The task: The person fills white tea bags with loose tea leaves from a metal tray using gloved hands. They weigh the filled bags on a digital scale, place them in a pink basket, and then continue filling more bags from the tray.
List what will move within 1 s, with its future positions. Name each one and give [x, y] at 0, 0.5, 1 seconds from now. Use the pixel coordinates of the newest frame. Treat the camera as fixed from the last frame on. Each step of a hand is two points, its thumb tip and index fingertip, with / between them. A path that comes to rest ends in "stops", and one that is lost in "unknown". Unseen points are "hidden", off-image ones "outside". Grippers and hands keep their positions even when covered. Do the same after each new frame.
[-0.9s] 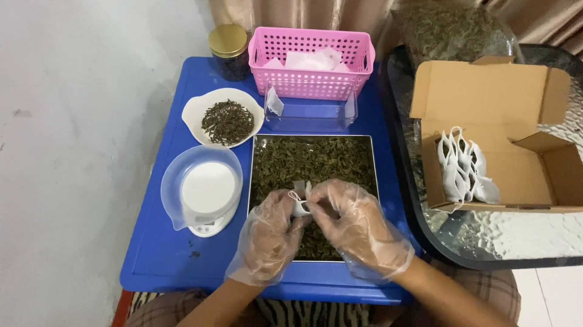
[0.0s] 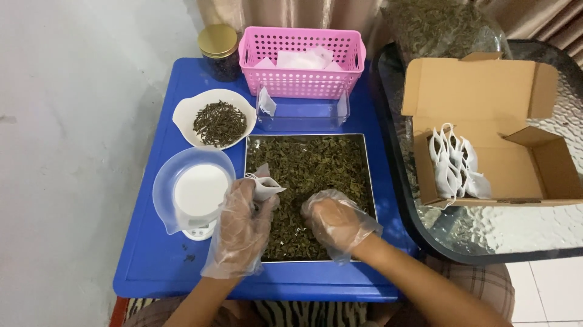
right hand: [321, 206]/[316, 208] [328, 208]/[307, 196] [305, 215]/[304, 212]

